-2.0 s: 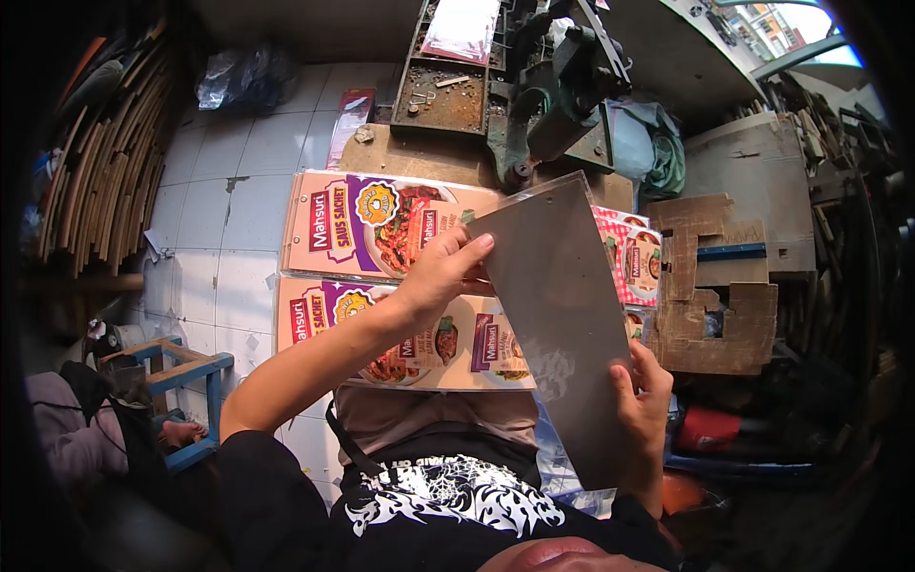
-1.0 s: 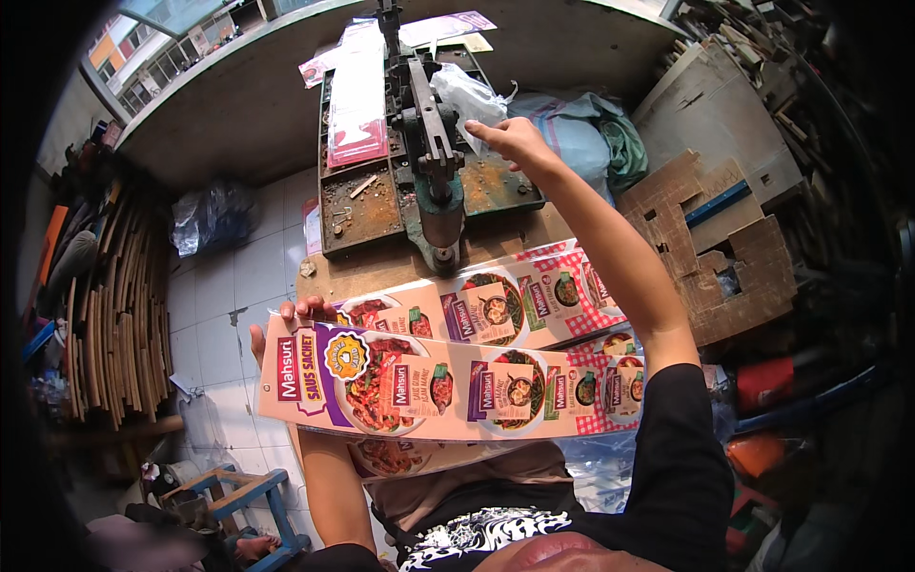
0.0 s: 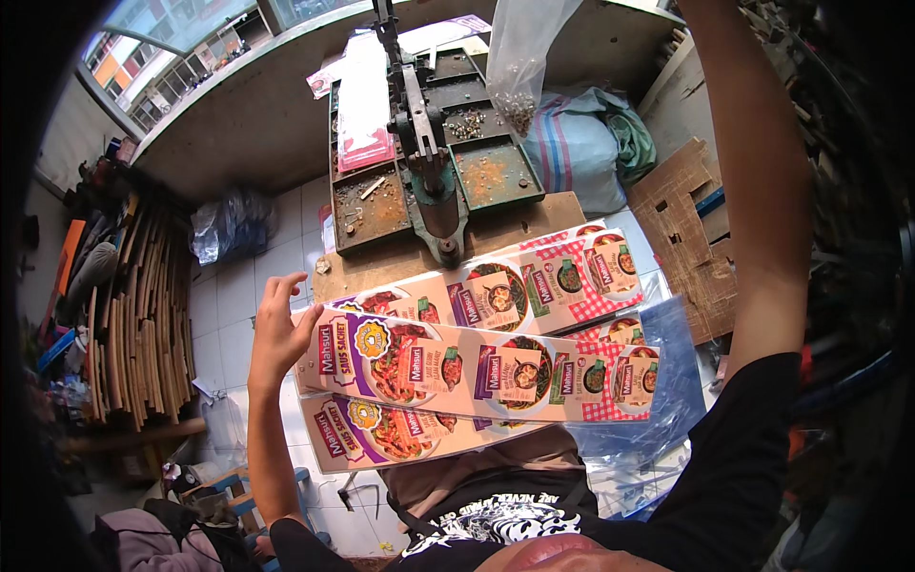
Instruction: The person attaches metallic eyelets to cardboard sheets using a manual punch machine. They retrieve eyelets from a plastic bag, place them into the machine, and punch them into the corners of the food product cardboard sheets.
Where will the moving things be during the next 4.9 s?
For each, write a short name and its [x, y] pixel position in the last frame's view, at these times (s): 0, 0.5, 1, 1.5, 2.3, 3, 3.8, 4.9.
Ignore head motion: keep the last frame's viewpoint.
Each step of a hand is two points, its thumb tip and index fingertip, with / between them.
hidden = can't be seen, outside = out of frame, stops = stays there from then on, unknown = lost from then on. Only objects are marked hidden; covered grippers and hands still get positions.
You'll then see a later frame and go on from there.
clear plastic bag of eyelets: [523, 50] [707, 237] [640, 252] [587, 220] [569, 207] [561, 199] [550, 185] [539, 176]
left hand: [320, 312]/[308, 280] [625, 309]/[586, 203] [627, 290]/[633, 243] [594, 254]/[606, 227] [558, 219]/[566, 193] [562, 216]/[555, 198] [534, 208]/[554, 192] [534, 205]/[569, 182]
right hand: outside [744, 91]/[736, 92] [663, 50]/[671, 53] [638, 152]/[627, 170] [648, 214]/[606, 205] [628, 145]/[644, 167] [583, 113]/[608, 124] [562, 100]/[590, 105]

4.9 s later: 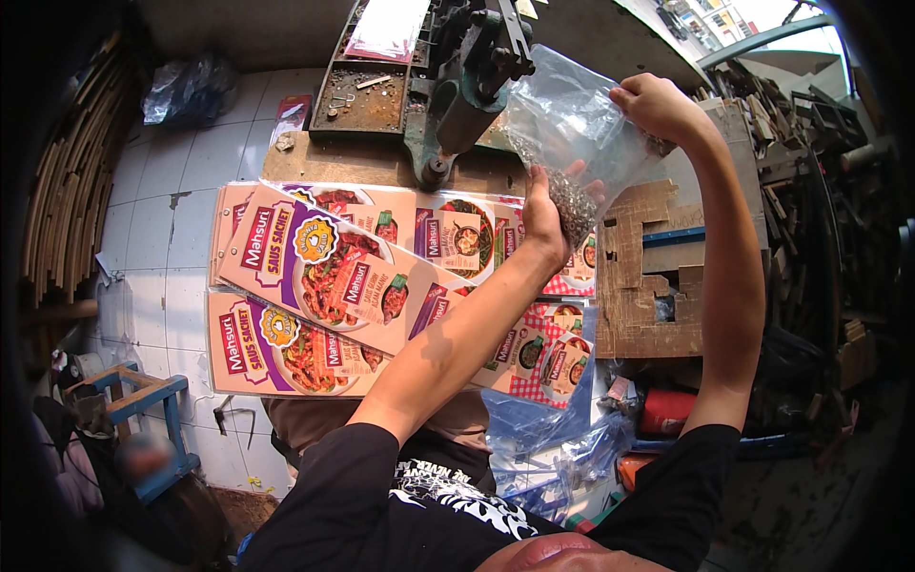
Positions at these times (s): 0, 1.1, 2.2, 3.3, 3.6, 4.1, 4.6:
clear plastic bag of eyelets: [578, 139] [573, 128] [579, 128] [580, 140] [568, 151] [564, 152] [580, 148]
left hand: [530, 167]/[570, 161] [532, 157]/[546, 147] [540, 156]/[559, 146] [542, 171]/[536, 154] [542, 181]/[531, 155] [539, 185]/[524, 155] [548, 192]/[533, 150]
right hand: [609, 89]/[627, 106] [597, 82]/[609, 86] [606, 79]/[619, 86] [620, 116]/[622, 121] [614, 149]/[606, 134] [574, 111]/[575, 122] [608, 123]/[599, 115]

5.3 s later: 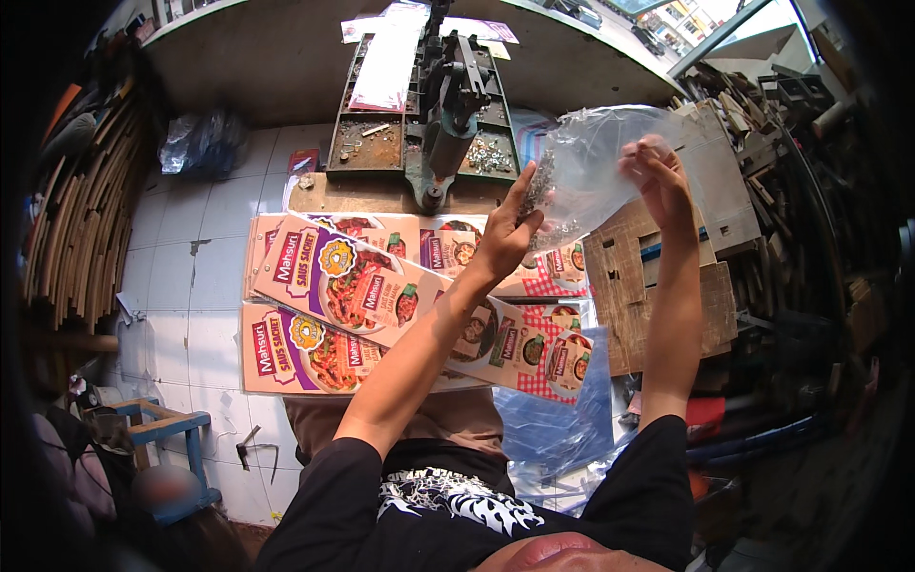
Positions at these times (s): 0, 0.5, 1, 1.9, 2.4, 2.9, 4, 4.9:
printed Mahsuri cardboard sheet: [423, 307] [423, 307] [423, 307] [413, 312] [421, 316] [425, 311] [432, 301] [415, 330]
clear plastic bag of eyelets: [593, 172] [565, 213] [588, 186] [481, 39] [499, 54] [521, 78] stops
left hand: [538, 217]/[530, 163] [532, 213]/[528, 189] [518, 203]/[515, 173] [394, 326]/[391, 288] [395, 324]/[390, 286] [270, 273]/[261, 251] [254, 264]/[255, 252] [252, 333]/[249, 316]
right hand: [642, 154]/[639, 145] [630, 188]/[618, 169] [644, 142]/[634, 137] outside/[516, 0] [531, 16]/[562, 30] [601, 286]/[610, 274] [624, 330]/[618, 327] [489, 174]/[492, 164]

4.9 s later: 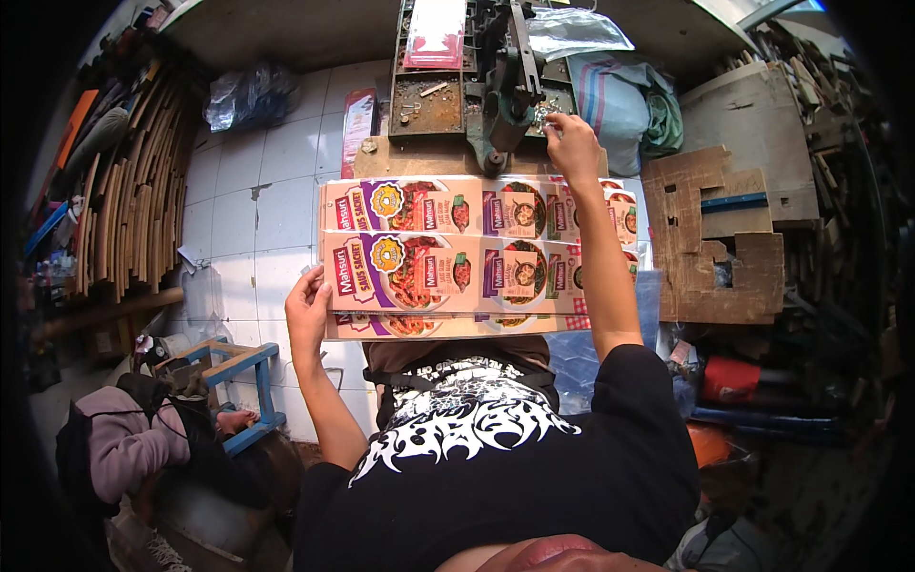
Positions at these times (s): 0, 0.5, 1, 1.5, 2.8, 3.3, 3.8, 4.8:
printed Mahsuri cardboard sheet: [476, 275] [478, 272] [481, 271] [482, 268] [483, 346] [543, 312] [546, 274] [546, 254]
small metal eyelet: hidden hidden [517, 150] [497, 152] hidden hidden hidden hidden
left hand: [327, 285]/[323, 268] [329, 283]/[324, 267] [331, 279]/[326, 263] [332, 279]/[328, 262] [361, 311]/[356, 308] [424, 197]/[455, 189] [483, 176]/[480, 160] [485, 176]/[483, 159]
right hand: [549, 130]/[552, 120] [543, 102]/[545, 100] [520, 149]/[520, 144] [501, 153]/[503, 151] [518, 330]/[501, 327] [576, 306]/[584, 266] [574, 271]/[584, 240] [579, 269]/[589, 241]

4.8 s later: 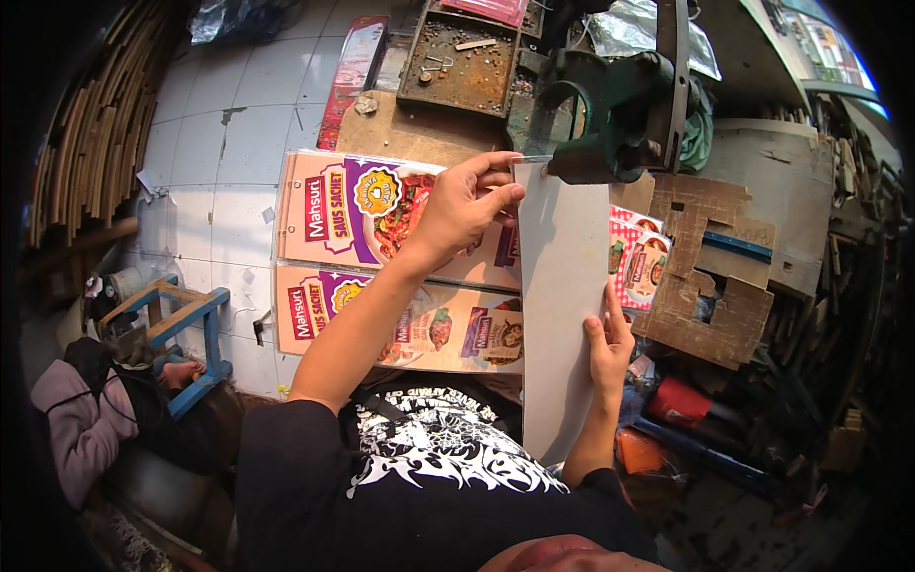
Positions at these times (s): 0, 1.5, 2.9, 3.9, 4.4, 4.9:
printed Mahsuri cardboard sheet: [563, 300] [605, 419] [530, 285] [490, 236] stops
left hand: [520, 190]/[518, 161] [360, 372]/[455, 313] [267, 246]/[270, 213] [294, 275]/[281, 245] [296, 314]/[274, 289] [286, 304]/[272, 296]
right hand: [590, 317]/[608, 285] [599, 444]/[600, 457] [587, 323]/[607, 306] [618, 296]/[651, 291] [608, 322]/[625, 314] [612, 324]/[624, 320]

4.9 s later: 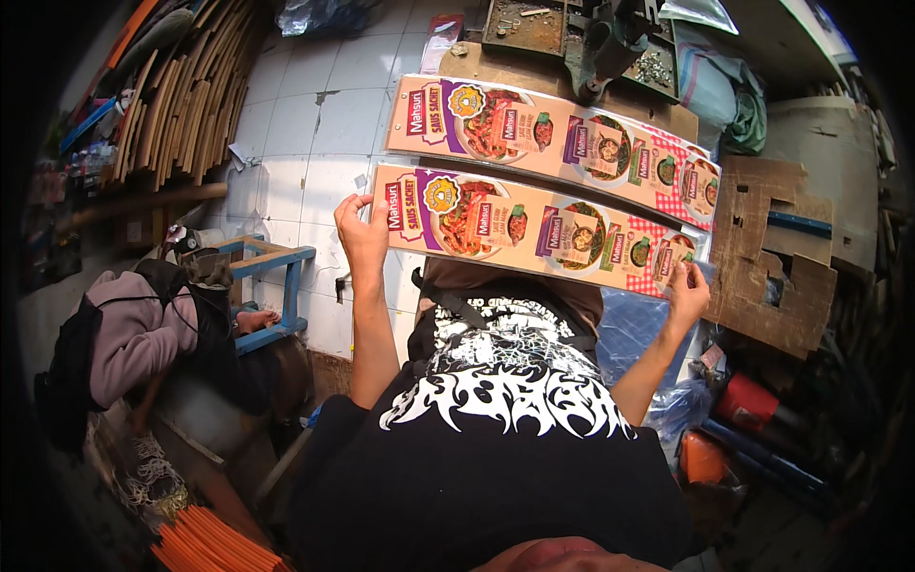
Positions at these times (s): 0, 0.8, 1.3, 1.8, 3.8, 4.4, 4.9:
printed Mahsuri cardboard sheet: [532, 229] [544, 239] [570, 241] [547, 219] [551, 189] stops
small metal eyelet: hidden hidden hidden hidden [655, 59] [597, 84] [593, 86]
left hand: [381, 203]/[369, 198] [343, 204]/[345, 186] [380, 173]/[387, 151] [370, 166]/[374, 129] [427, 137]/[419, 111] [427, 139]/[418, 111] [436, 128]/[430, 98]
right hand: [679, 264]/[691, 265] [704, 258]/[708, 258] [732, 294]/[731, 289] [758, 348]/[758, 312] [659, 63]/[653, 65] [597, 89]/[595, 86] [602, 142]/[606, 113]

